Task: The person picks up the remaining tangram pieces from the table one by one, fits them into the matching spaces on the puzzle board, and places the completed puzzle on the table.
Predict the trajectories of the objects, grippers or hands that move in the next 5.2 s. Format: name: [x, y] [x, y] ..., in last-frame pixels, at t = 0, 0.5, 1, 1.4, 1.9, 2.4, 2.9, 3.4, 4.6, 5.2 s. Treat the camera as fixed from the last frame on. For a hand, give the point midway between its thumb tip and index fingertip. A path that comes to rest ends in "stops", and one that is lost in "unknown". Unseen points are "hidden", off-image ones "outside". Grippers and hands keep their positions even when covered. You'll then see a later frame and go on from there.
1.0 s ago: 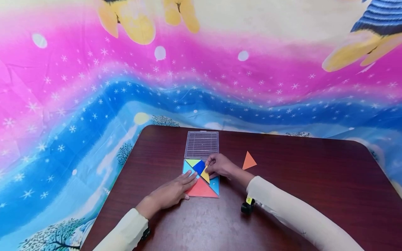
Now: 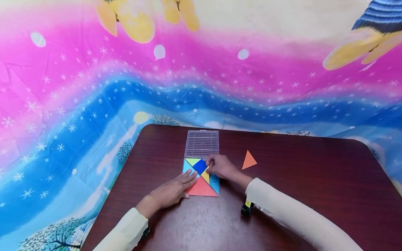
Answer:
orange triangle tangram piece: [249, 160] [249, 160] [249, 160] [249, 160] [249, 160] [248, 160] [248, 160] [247, 159] [230, 154] [222, 155]
right hand: [208, 170] [209, 171] [209, 170] [209, 169] [218, 162] [249, 160] [250, 161] [250, 157] [232, 150] [223, 150]

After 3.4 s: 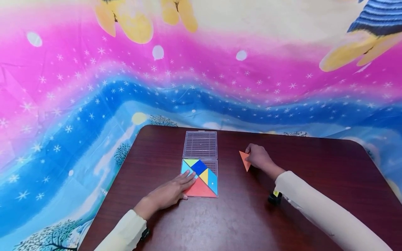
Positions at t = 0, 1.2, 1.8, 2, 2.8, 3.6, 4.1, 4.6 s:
orange triangle tangram piece: [246, 160] [228, 154] [220, 155] [217, 156] [212, 162] stops
right hand: [248, 157] [230, 151] [221, 151] [219, 152] [212, 158] [211, 162] stops

